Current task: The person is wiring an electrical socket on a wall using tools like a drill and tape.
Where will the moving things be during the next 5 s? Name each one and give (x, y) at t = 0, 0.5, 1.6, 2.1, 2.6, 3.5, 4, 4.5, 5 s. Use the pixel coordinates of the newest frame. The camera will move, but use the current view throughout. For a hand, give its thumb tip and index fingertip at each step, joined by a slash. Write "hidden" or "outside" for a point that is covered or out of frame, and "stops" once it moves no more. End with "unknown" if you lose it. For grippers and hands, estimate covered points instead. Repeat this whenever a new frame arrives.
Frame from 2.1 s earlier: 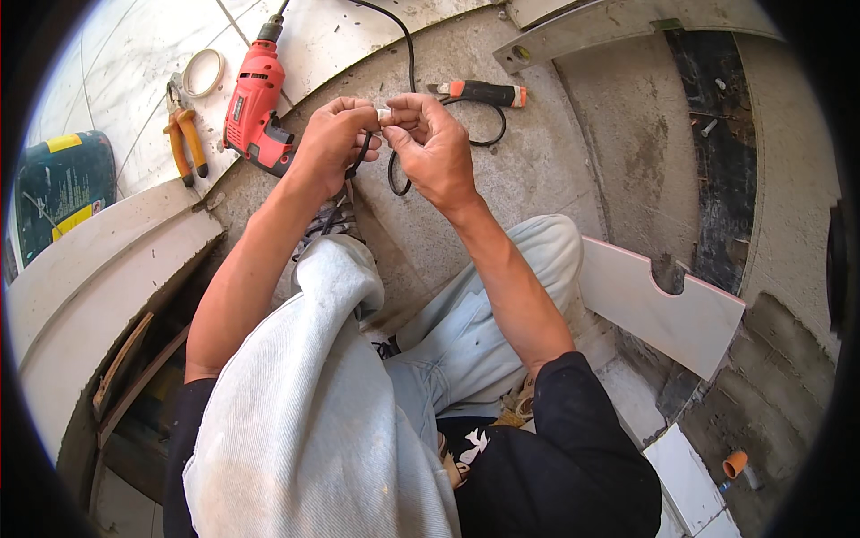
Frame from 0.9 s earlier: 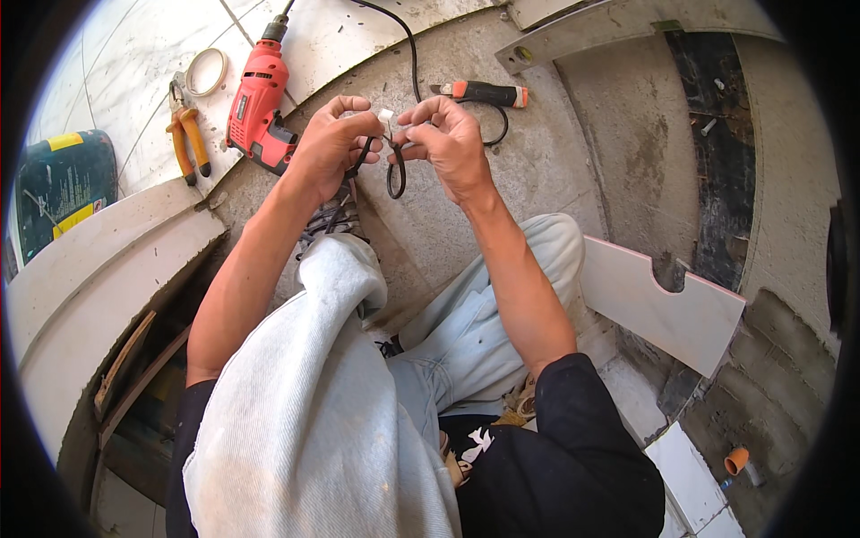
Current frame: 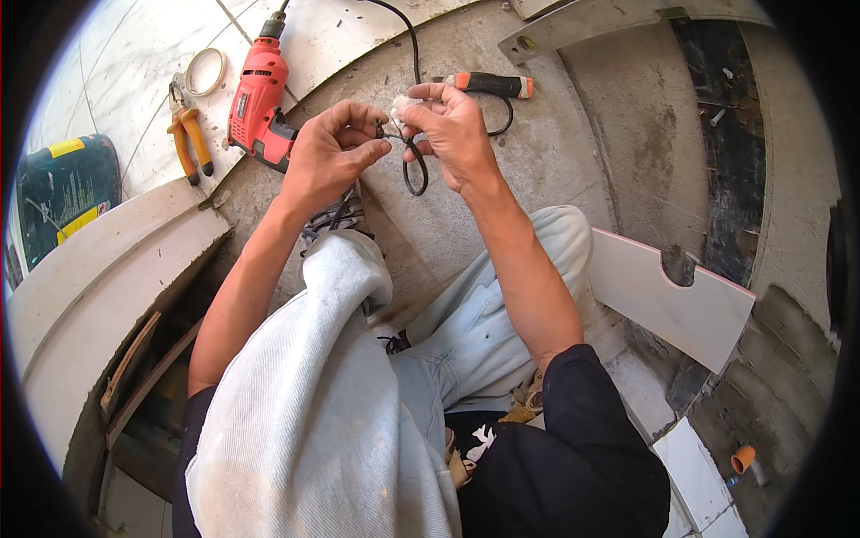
black power cord: (407, 144) (412, 138) (406, 153) (406, 145) (403, 147) (400, 143) (391, 115) (400, 109) (402, 112)
small piece of white tape: (400, 108) (405, 93) (387, 116) (392, 107) (386, 104) (381, 99) (378, 106) hidden hidden
left hand: (383, 148)/(379, 119) (383, 142)/(370, 125) (382, 136)/(376, 121) (384, 138)/(380, 119) (385, 133)/(377, 117) (377, 131)/(374, 118) (367, 128)/(367, 116) stops
right hand: (400, 107)/(408, 95) (402, 100)/(407, 84) (391, 121)/(399, 92) (396, 111)/(403, 83) (390, 109)/(400, 81) (383, 104)/(387, 88) (392, 113)/(384, 94) (380, 146)/(402, 99) (378, 130)/(376, 121)

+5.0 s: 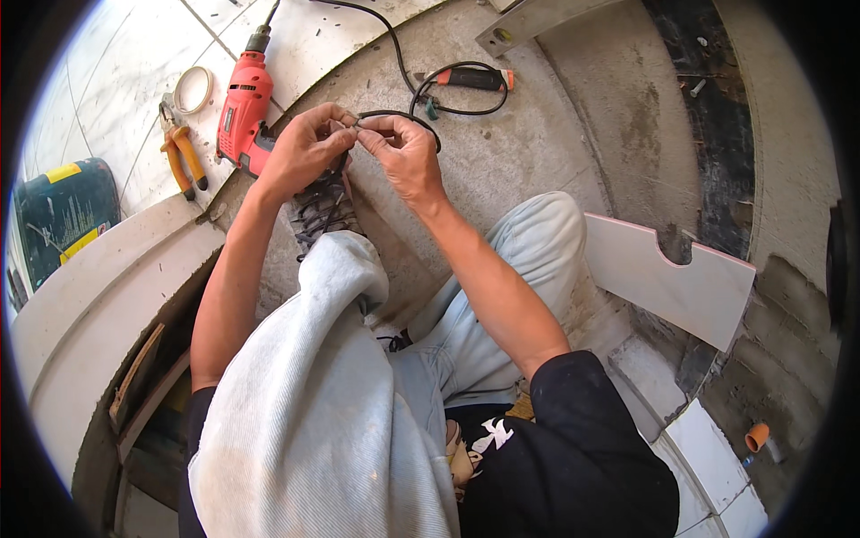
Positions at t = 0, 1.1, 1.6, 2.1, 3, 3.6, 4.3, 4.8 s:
black power cord: (384, 113) (377, 122) (378, 120) (376, 123) (374, 130) (385, 121) (377, 141) (378, 141)
left hand: (354, 132)/(352, 128) (349, 135)/(339, 126) (347, 135)/(342, 125) (353, 146)/(354, 129) (354, 135)/(353, 132) (363, 135)/(353, 112) (359, 153)/(358, 144) (362, 153)/(364, 138)
right hand: (363, 133)/(360, 124) (359, 139)/(355, 137) (360, 140)/(357, 136) (382, 136)/(365, 138) (367, 126)/(363, 124) (365, 125)/(362, 127) (366, 131)/(368, 136) (365, 127)/(372, 141)

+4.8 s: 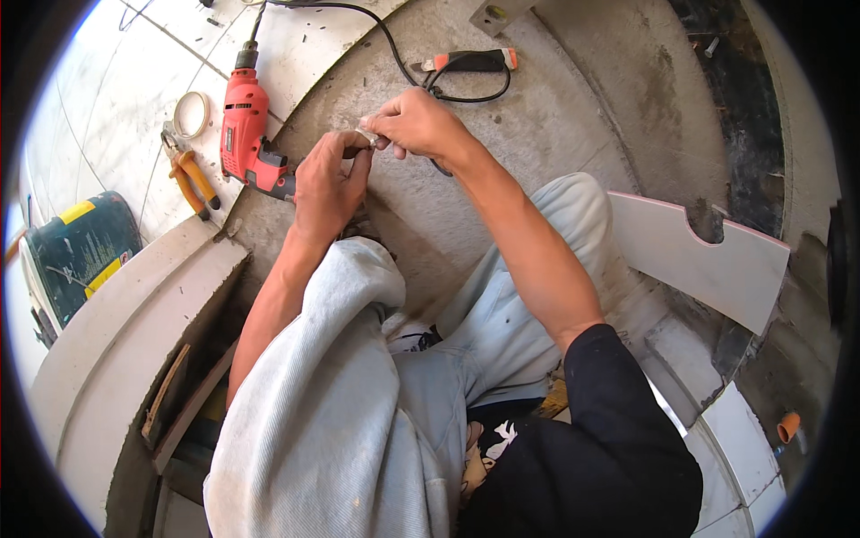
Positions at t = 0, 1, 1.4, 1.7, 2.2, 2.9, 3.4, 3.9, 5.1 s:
black power cord: (382, 140) (348, 134) (350, 134) (353, 136) (356, 135) (355, 133) (356, 135) (352, 135) (361, 135)
small piece of white tape: (371, 137) (353, 140) (357, 144) (366, 145) (368, 145) (370, 143) (361, 147) (358, 139) (362, 112)
left hand: (367, 154)/(366, 139) (348, 139)/(346, 114) (356, 153)/(345, 112) (362, 162)/(353, 157) (370, 166)/(356, 147) (378, 157)/(359, 146) (357, 158)/(349, 161) (335, 138)/(350, 139) (349, 92)/(357, 104)
right hand: (367, 126)/(377, 139) (363, 137)/(354, 120) (362, 137)/(360, 120) (365, 135)/(365, 122) (371, 128)/(373, 125) (370, 126)/(372, 125) (368, 135)/(364, 121) (362, 136)/(356, 115) (370, 131)/(375, 106)

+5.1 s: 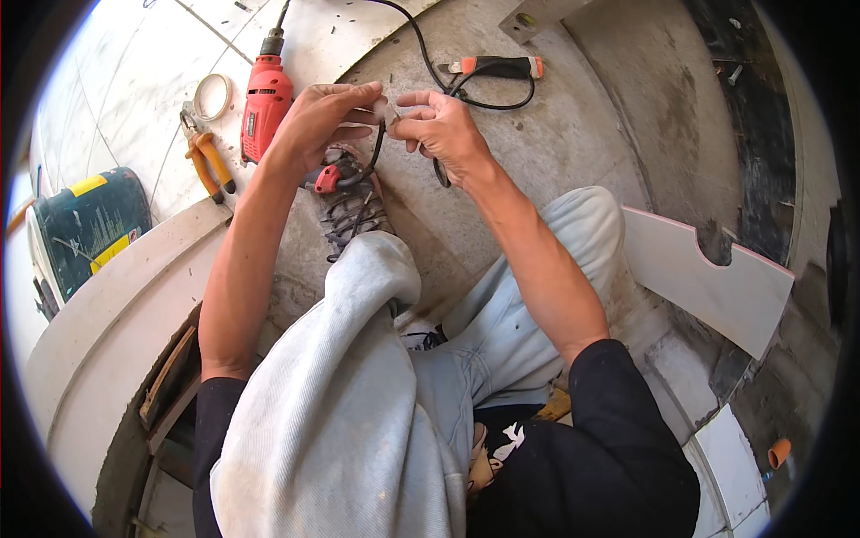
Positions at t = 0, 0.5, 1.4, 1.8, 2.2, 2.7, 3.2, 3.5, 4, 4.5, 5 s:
black power cord: (382, 132) (378, 133) (382, 125) (383, 127) (386, 120) (385, 120) (386, 122) (389, 126) (392, 114) (386, 116) (378, 115)
small piece of white tape: (384, 109) (384, 116) (392, 120) (391, 125) (392, 127) (381, 128) (388, 126) (397, 123) (398, 115) (388, 112) (383, 112)
left hand: (373, 88)/(379, 100) (378, 114)/(391, 99) (381, 113)/(379, 116) (381, 123)/(384, 118) (386, 129)/(383, 139) (381, 123)/(384, 136) (387, 139)/(386, 139) (386, 145)/(389, 122) (385, 131)/(386, 122) (384, 113)/(381, 101) (386, 126)/(376, 112)
right hand: (391, 128)/(397, 104) (391, 128)/(398, 105) (392, 123)/(406, 95) (392, 123)/(399, 92) (396, 122)/(401, 92) (391, 125)/(395, 99) (393, 125)/(397, 105) (400, 122)/(401, 109) (399, 120)/(403, 100) (396, 112)/(388, 94) (386, 112)/(385, 110)

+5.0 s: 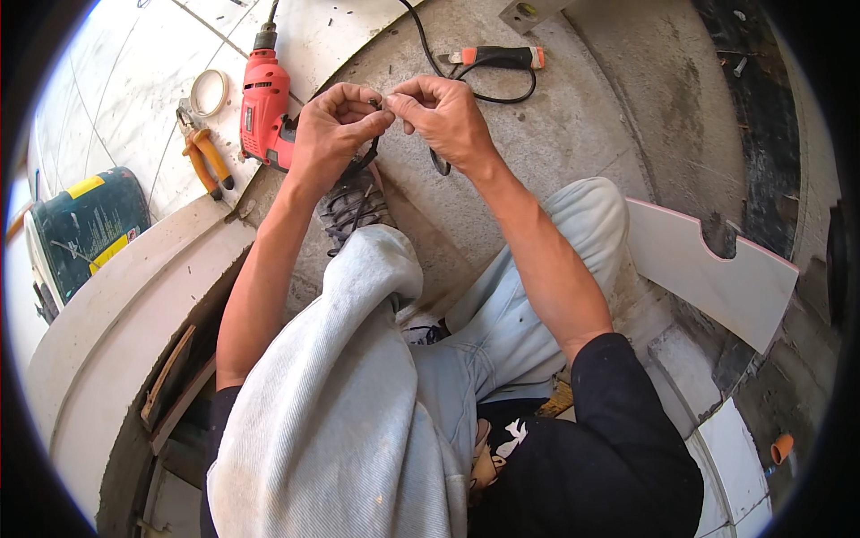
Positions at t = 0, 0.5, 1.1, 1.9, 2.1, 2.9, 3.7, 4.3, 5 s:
black power cord: (379, 106) (396, 122) (393, 115) (382, 124) (385, 122) (400, 119) (394, 115) (385, 126) (382, 127)
small piece of white tape: (384, 104) (396, 119) (398, 115) (390, 116) (393, 115) (400, 113) (394, 112) (389, 122) (387, 116)
left hand: (387, 118)/(376, 104) (389, 126)/(385, 115) (389, 123)/(378, 117) (377, 112)/(383, 102) (380, 111)/(381, 101) (400, 125)/(388, 117) (387, 116)/(376, 113) stops
right hand: (387, 104)/(386, 102) (393, 103)/(397, 110) (399, 103)/(395, 88) (391, 115)/(389, 106) (394, 102)/(391, 99) (397, 106)/(410, 81) (402, 109)/(406, 100) (399, 112)/(389, 108) (390, 120)/(392, 104)

